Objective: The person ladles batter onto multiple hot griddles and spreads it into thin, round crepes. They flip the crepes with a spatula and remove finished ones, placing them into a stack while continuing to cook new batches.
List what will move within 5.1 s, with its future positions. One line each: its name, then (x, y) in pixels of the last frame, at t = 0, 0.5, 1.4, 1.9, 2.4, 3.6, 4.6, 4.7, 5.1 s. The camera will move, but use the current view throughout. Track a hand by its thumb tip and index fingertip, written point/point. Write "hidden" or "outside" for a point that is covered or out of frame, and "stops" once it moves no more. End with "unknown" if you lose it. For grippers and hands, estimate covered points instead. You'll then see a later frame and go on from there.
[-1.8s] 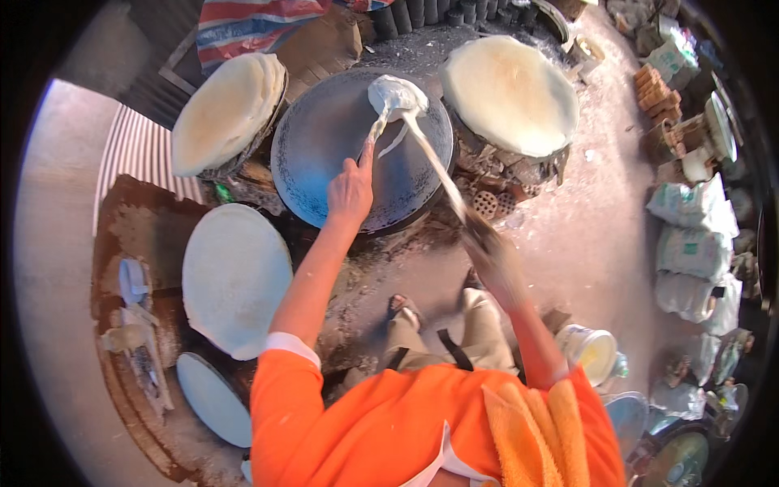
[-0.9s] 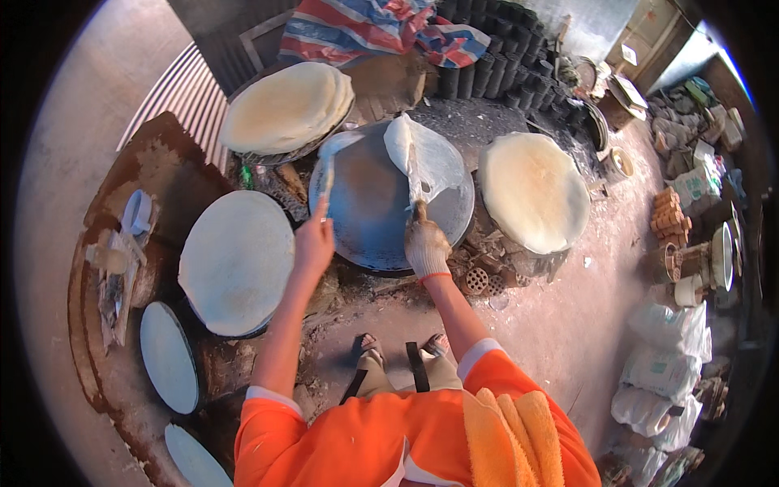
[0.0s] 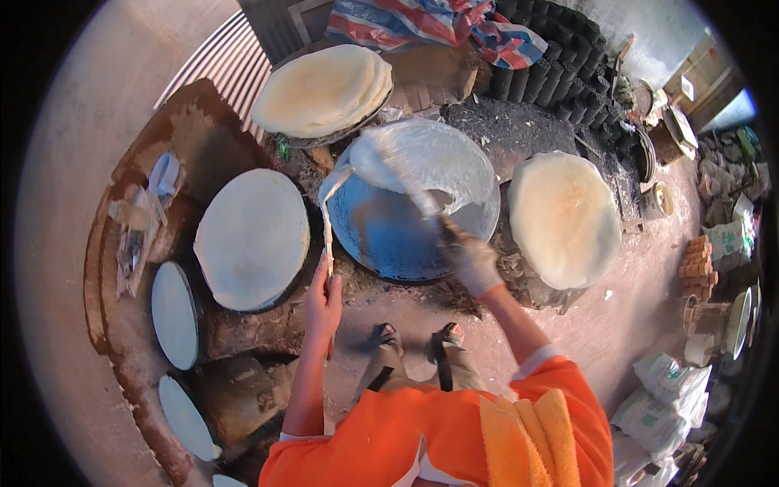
metal ladle: (326, 222) (339, 200) (242, 231) (249, 275) (281, 303) (370, 243) (380, 183) (358, 208) (355, 254)
long wooden-handled spatula: (424, 201) (418, 206) (380, 273) (370, 275) (375, 283) (478, 252) (460, 270) (435, 245) (404, 245)
left hand: (338, 278)/(326, 256) (333, 243)/(331, 217) (264, 298)/(259, 262) (253, 326)/(263, 320) (286, 354)/(296, 347) (355, 278)/(371, 278) (369, 200)/(377, 199) (345, 223)/(352, 222) (352, 273)/(363, 281)
right hand: (443, 240)/(444, 214) (436, 243)/(437, 225) (384, 308)/(381, 311) (365, 295)/(360, 310) (378, 311)/(380, 326) (472, 279)/(483, 265) (457, 305)/(465, 289) (428, 278)/(431, 263) (395, 292)/(390, 298)

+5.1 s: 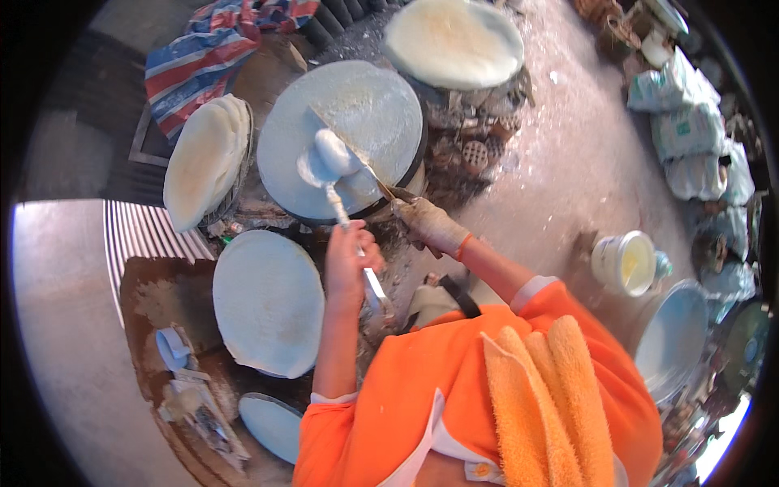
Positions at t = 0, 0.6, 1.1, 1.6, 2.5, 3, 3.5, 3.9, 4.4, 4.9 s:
metal ladle: (338, 209) (301, 252) (274, 374) (263, 430) (274, 373) (260, 337) (244, 332) (248, 314) (253, 310) (235, 267)
long wooden-handled spatula: (370, 173) (400, 164) (285, 401) (280, 443) (297, 393) (282, 370) (258, 354) (274, 259) (324, 250) (305, 275)
thin round crepe: (269, 303) (269, 303) (269, 303) (268, 303) (280, 146) (466, 52) (459, 40) stops
left hand: (352, 225)/(366, 223) (306, 282)/(325, 271) (298, 394)/(299, 380) (279, 441)/(277, 430) (291, 393)/(292, 377) (276, 371)/(278, 351) (261, 346)/(266, 337) (261, 328)/(273, 329) (266, 341)/(260, 340) (249, 295)/(243, 290)
right hand: (402, 212)/(404, 223) (434, 202)/(436, 205) (336, 374)/(312, 350) (324, 321)/(305, 322) (295, 131)/(305, 116) (519, 44)/(513, 46) (436, 99)/(430, 90) (334, 294)/(325, 288) (364, 277)/(363, 266) (334, 307)/(330, 287)

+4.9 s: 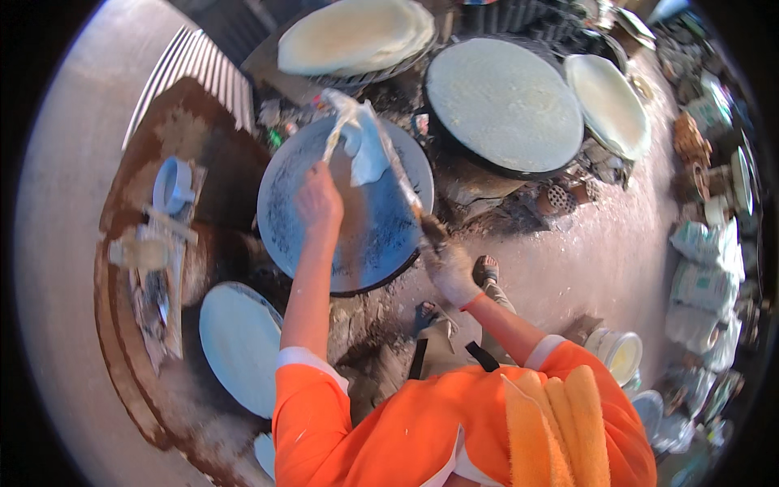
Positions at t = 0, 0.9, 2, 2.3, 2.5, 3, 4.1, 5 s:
metal ladle: (331, 144) (293, 274) (265, 223) (266, 244) (301, 304) (312, 350) (313, 395) (357, 366)
long wooden-handled spatula: (408, 195) (389, 176) (354, 227) (361, 230) (355, 226) (389, 249) (366, 293) (441, 227)
left hand: (324, 181)/(321, 172) (289, 308)/(310, 301) (279, 238)/(292, 243) (289, 259)/(291, 259) (329, 336)/(307, 327) (355, 384)/(346, 369) (344, 433)/(352, 425) (384, 395)/(399, 386)
right hand: (420, 242)/(423, 221) (406, 216)/(406, 202) (396, 222)/(395, 216) (398, 231)/(386, 217) (401, 227)/(387, 216) (430, 275)/(418, 264) (392, 324)/(390, 331) (476, 259)/(476, 266)

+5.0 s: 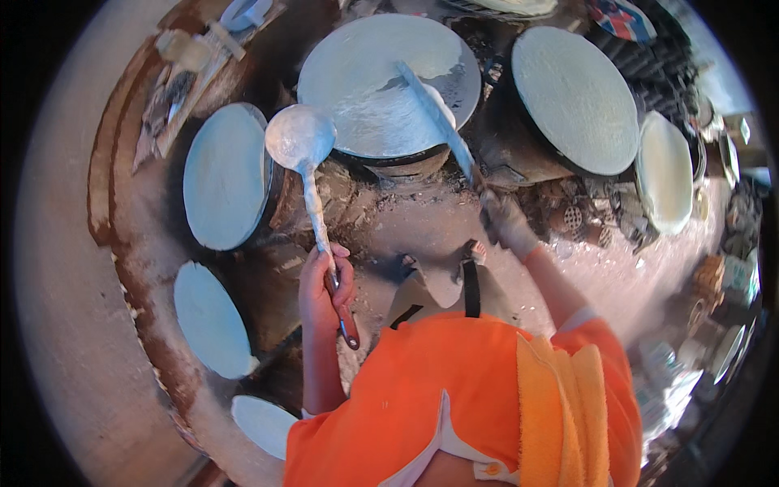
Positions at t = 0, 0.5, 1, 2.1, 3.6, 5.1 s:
metal ladle: (314, 209) (367, 177) (365, 155) (343, 80) (261, 249) (250, 428)
long wooden-handled spatula: (460, 152) (462, 138) (450, 86) (430, 126) (273, 233) (265, 436)
thin round crepe: (225, 177) (225, 177) (225, 177) (225, 177) (225, 177) (184, 360)
left hand: (321, 252)/(340, 253) (373, 230)/(387, 227) (359, 203)/(377, 198) (339, 101)/(351, 96) (276, 261)/(277, 249) (266, 437)/(260, 425)
right hand: (475, 198)/(472, 206) (484, 181)/(484, 195) (464, 113)/(468, 106) (456, 169)/(450, 155) (320, 251)/(303, 224) (208, 349)/(208, 345)

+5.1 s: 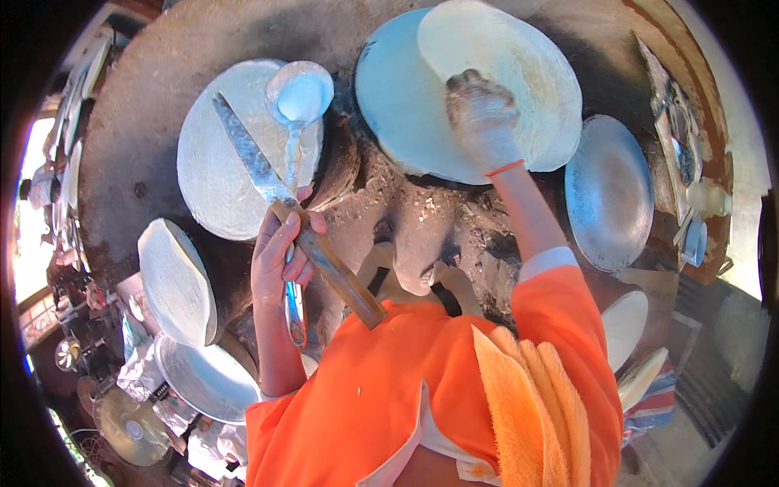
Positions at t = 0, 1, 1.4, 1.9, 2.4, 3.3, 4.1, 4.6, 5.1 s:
metal ladle: (292, 164) (476, 141) (593, 228) (644, 255) (330, 187) (287, 153) (389, 135) (648, 254) (624, 301)
long wooden-handled spatula: (286, 207) (444, 167) (572, 249) (619, 285) (321, 226) (284, 198) (366, 164) (614, 287) (607, 318)
thin round crepe: (502, 83) (704, 256) (659, 383) (638, 387) (660, 382) (660, 382) (660, 382) hidden hidden
thin round crepe: (408, 103) (408, 103) (408, 103) (408, 103) (408, 103) (460, 88) (559, 157) (676, 396) (646, 387)
left hand: (287, 214)/(304, 189) (442, 176)/(460, 168) (572, 256)/(575, 241) (612, 310)/(615, 277) (326, 241)/(341, 218) (288, 213)/(299, 187) (360, 202)/(370, 177) (611, 293)/(620, 276) (606, 324)/(606, 313)
right hand: (458, 95)/(461, 94) (713, 341)/(710, 340) (628, 411)/(629, 411) (617, 383)/(622, 386) (528, 156)/(561, 140) (558, 64)/(556, 65) (616, 223)/(611, 218) (676, 421)/(674, 419) (650, 371)/(649, 371)

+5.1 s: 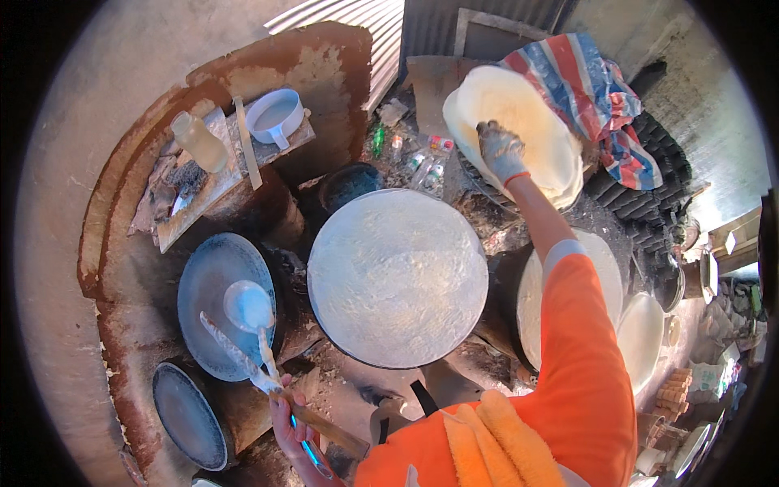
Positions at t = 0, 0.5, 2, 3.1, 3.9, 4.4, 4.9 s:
metal ladle: (267, 356) (269, 354) (278, 448) (263, 339) (258, 329) (290, 344) (301, 345)
long wooden-handled spatula: (278, 390) (275, 389) (294, 469) (271, 379) (271, 378) (297, 382) (311, 383)
thin round crepe: (512, 131) (509, 132) (515, 117) (505, 148) (512, 117) (509, 150) (502, 148)
left hand: (274, 402)/(280, 380) (274, 399)/(279, 378) (294, 474)/(292, 458) (266, 391)/(272, 366) (273, 390)/(278, 359) (297, 393)/(303, 369) (319, 388)/(313, 366)
right hand: (481, 135)/(485, 134) (456, 137)/(462, 130) (539, 103)/(541, 101) (525, 187)/(524, 170) (553, 141)/(545, 127) (524, 196)/(522, 167) (529, 176)/(518, 157)

